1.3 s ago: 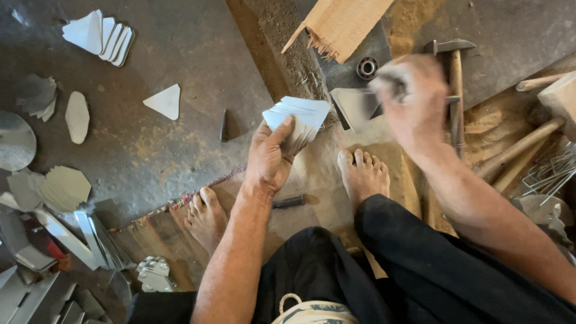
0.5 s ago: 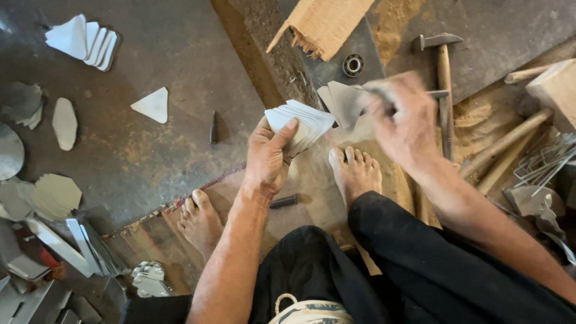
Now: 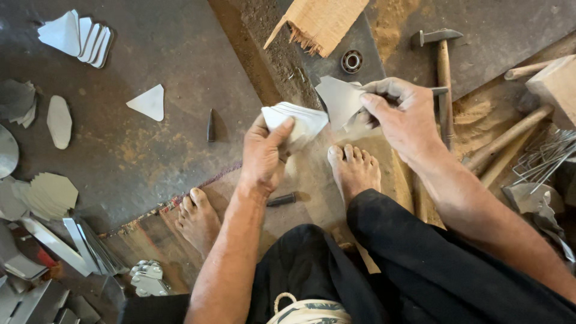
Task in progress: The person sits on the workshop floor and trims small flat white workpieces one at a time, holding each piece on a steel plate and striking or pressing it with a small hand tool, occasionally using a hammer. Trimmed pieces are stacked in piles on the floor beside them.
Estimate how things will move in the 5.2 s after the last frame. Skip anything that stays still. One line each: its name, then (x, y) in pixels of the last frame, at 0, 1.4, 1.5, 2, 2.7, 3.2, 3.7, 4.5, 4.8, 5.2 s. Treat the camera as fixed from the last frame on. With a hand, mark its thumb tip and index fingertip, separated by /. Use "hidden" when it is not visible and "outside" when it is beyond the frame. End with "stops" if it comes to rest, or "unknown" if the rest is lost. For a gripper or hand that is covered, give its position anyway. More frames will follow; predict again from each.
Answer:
stack of white triangular metal pieces: (297, 123) (303, 127) (305, 125) (299, 124) (248, 112) (138, 142) (141, 150) stops
small stack of white triangular metal pieces: (335, 97) (335, 97) (335, 97) (335, 97) (335, 97) (333, 99) (335, 110) (396, 131) (411, 133) (394, 114)
left hand: (289, 120)/(287, 109) (298, 123)/(298, 112) (296, 124)/(295, 113) (289, 122)/(290, 113) (242, 113)/(238, 100) (134, 139)/(116, 132) (339, 136)/(310, 79) (371, 156)/(359, 101) (383, 158)/(374, 104) (370, 139)/(376, 87)
right hand: (363, 99)/(361, 94) (345, 118)/(337, 104) (346, 114)/(338, 102) (360, 92)/(360, 88) (374, 82)/(373, 69) (337, 115)/(361, 77) (328, 119)/(349, 90) (377, 140)/(369, 111) (378, 148)/(378, 116) (370, 132)/(374, 109)

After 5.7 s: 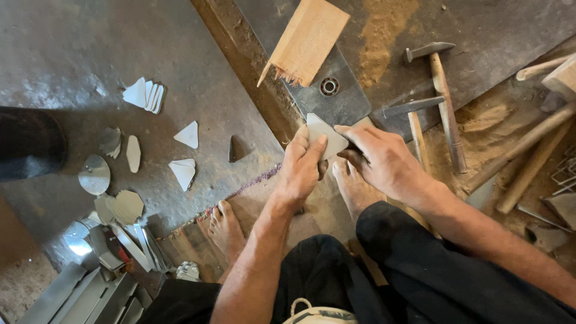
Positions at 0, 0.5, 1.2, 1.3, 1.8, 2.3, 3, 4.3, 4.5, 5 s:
small stack of white triangular metal pieces: (325, 137) (302, 129) (310, 126) (310, 126) (311, 125) (303, 113) (313, 134) (349, 136) stops
hammer with worn wooden handle: (440, 84) (440, 79) (391, 127) (364, 136) (361, 139) (381, 124) (440, 122) (451, 146) stops
left hand: (326, 136)/(330, 137) (304, 130)/(305, 127) (312, 127)/(310, 122) (312, 127)/(311, 121) (313, 128)/(310, 122) (304, 116)/(300, 113) (316, 138)/(316, 133) (352, 162)/(339, 115) (349, 162)/(336, 115) (342, 159)/(332, 117)
right hand: (340, 155)/(336, 129) (431, 95)/(454, 76) (409, 159)/(415, 133) (383, 161)/(385, 138) (389, 166)/(385, 139) (408, 158)/(413, 131) (446, 156)/(463, 119) (352, 138)/(350, 142) (350, 136)/(347, 139) (343, 138)/(342, 144)

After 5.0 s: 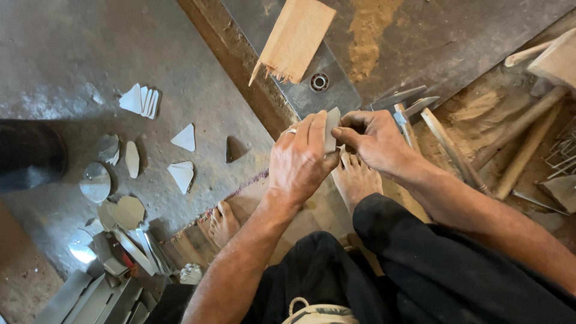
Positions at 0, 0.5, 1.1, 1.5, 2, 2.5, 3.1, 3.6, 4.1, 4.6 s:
small stack of white triangular metal pieces: (332, 130) (369, 98) (310, 60) (309, 65) (313, 66) (314, 65) (312, 51) stops
hammer with worn wooden handle: (440, 135) hidden hidden hidden hidden hidden hidden (453, 111) (436, 87) (436, 87)
hammer with long narrow head: (404, 121) (404, 121) (404, 121) (404, 121) (404, 121) (404, 121) (404, 121) (404, 121) (404, 115) (498, 127)
short steel punch: (290, 207) (290, 207) (290, 207) (290, 180) (293, 48) (298, 54) (306, 58) (312, 61) (313, 60) (316, 63)
left hand: (333, 152)/(321, 111) (312, 68)/(282, 28) (282, 209)/(282, 195) (297, 195)/(300, 190) (300, 57)/(303, 46) (303, 60)/(308, 50) (316, 69)/(317, 60) (321, 74)/(320, 61) (322, 73)/(323, 61) (326, 76)/(325, 63)
right hand: (334, 132)/(333, 137) (385, 101)/(382, 104) (327, 62)/(326, 62) (325, 66)/(327, 67) (329, 66)/(331, 72) (325, 67)/(327, 71) (362, 57)/(377, 60) (454, 131)/(471, 125) (422, 145)/(432, 139) (417, 133)/(420, 125)

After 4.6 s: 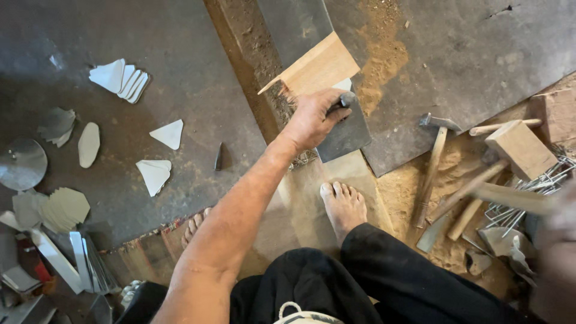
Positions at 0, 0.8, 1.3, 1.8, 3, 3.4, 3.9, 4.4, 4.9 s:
hammer with long narrow head: (508, 196) (428, 122) (452, 129) hidden (555, 29) (412, 111) (401, 114) (408, 117) (375, 129)
short steel punch: (345, 100) (339, 93) (342, 99) (349, 106) (340, 93) (344, 105) (336, 103) (322, 81) (320, 79)
left hand: (347, 113)/(348, 101) (348, 106)/(347, 94) (347, 111)/(344, 100) (348, 116)/(350, 103) (342, 111)/(339, 95) (349, 107)/(346, 94) (347, 103)/(344, 89) (336, 88)/(338, 90) (326, 79)/(334, 84)
right hand: (413, 181)/(414, 174) (428, 166)/(434, 160) (407, 167)/(408, 168) (383, 186)/(382, 180) (429, 175)/(421, 161) (433, 178)/(429, 169) (429, 174)/(429, 171) (412, 171)/(415, 178) (395, 172)/(407, 173)

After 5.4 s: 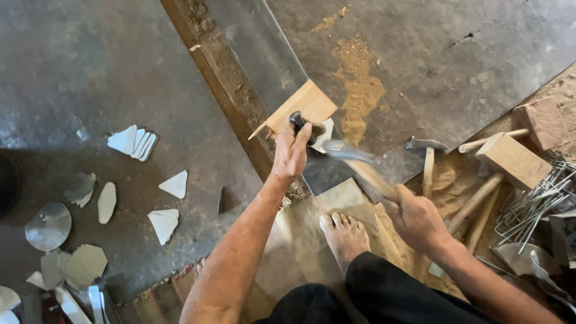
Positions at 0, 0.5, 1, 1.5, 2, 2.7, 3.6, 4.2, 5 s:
stack of white triangular metal pieces: (164, 224) (164, 224) (164, 224) (164, 224) (164, 224) (163, 207) (271, 225) (274, 227) (275, 232)
small stack of white triangular metal pieces: (324, 134) (323, 129) (261, 129) (136, 262) (142, 265) stops
hammer with long narrow head: (363, 169) (391, 184) (380, 187) stops
short steel punch: (303, 125) (323, 144) (244, 119) (106, 274) (158, 256) (188, 234) stops
left hand: (308, 125)/(317, 128) (319, 153)/(318, 152) (247, 127)/(253, 113) (124, 265)/(117, 257) (171, 251)/(167, 247) (177, 211)/(148, 208) (260, 220)/(267, 218) (264, 223)/(268, 223) (277, 229)/(277, 224)
right hand: (389, 198)/(397, 201) (396, 218)/(406, 233) (377, 221)/(388, 214) (321, 231)/(327, 219) (329, 233)/(327, 222) (327, 235)/(325, 224) (300, 213)/(294, 215) (323, 192)/(321, 185) (296, 227)/(293, 220)

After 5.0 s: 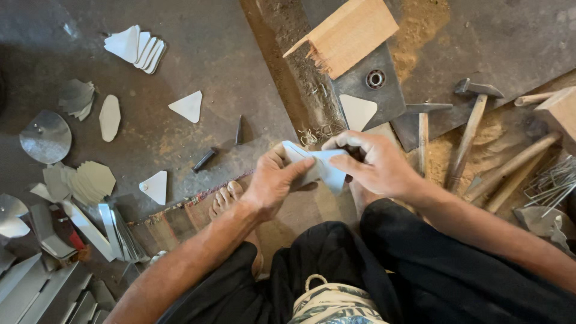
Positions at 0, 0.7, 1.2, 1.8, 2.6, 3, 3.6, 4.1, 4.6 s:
stack of white triangular metal pieces: (306, 165) (302, 172) (303, 164) (301, 155) (301, 155) (300, 161) (310, 164) (312, 164) (192, 104)
left hand: (310, 160)/(308, 156) (303, 169)/(307, 165) (314, 158)/(308, 157) (314, 153)/(311, 148) (294, 150)/(299, 140) (296, 153)/(301, 144) (311, 160)/(307, 159) (320, 163)/(319, 142) (209, 114)/(194, 93)
right hand: (334, 160)/(329, 153) (360, 166)/(350, 165) (379, 143)/(380, 142) (363, 137)/(357, 128) (382, 107)/(385, 102) (346, 141)/(341, 133) (324, 159)/(319, 153) (325, 177)/(315, 155) (354, 133)/(362, 86)

